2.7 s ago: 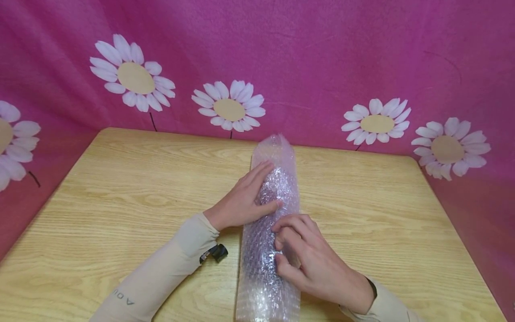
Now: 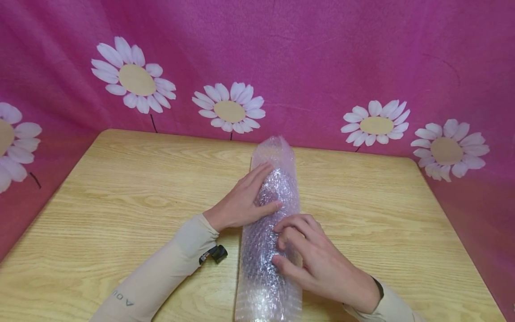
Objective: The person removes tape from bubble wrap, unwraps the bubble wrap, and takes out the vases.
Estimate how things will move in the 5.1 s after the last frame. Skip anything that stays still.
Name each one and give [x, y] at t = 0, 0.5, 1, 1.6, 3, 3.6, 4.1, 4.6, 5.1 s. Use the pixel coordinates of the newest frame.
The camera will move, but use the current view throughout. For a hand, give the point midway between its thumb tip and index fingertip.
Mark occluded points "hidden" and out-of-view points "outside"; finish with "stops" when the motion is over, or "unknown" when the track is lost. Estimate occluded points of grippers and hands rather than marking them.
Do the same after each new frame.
clear bubble wrap sheet: [270, 228] [271, 228] [272, 226] [273, 225] [275, 227] [276, 227] [278, 227] [280, 227] [282, 227]
right hand: [280, 250] [279, 247] [280, 242] [284, 233] [294, 223] [301, 220] [306, 220] stops

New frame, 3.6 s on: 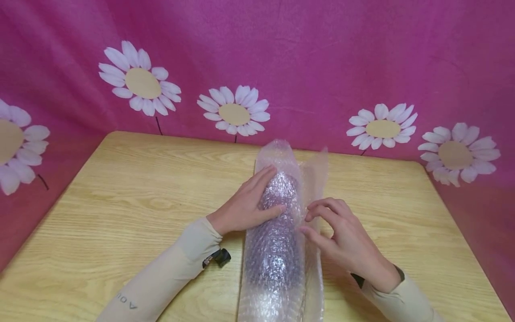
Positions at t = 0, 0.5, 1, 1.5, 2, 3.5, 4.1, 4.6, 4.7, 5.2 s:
right hand: [306, 224] [311, 224] [312, 224] [314, 224] [316, 222] [328, 215] [320, 225] [318, 231] stops

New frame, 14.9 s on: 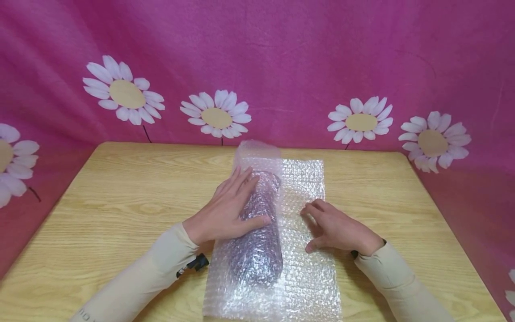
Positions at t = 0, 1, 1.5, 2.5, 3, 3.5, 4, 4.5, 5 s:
left hand: [265, 195] [258, 193] [256, 193] [248, 194] unknown

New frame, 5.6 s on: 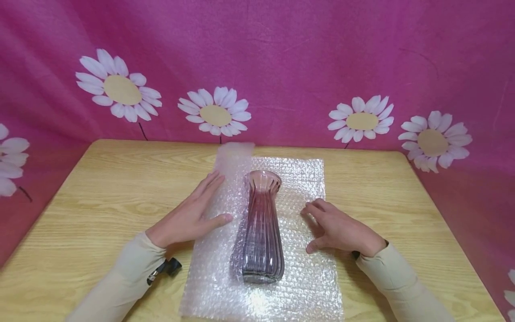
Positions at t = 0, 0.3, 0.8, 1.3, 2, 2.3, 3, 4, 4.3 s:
left hand: [232, 194] [234, 195] [242, 208] unknown

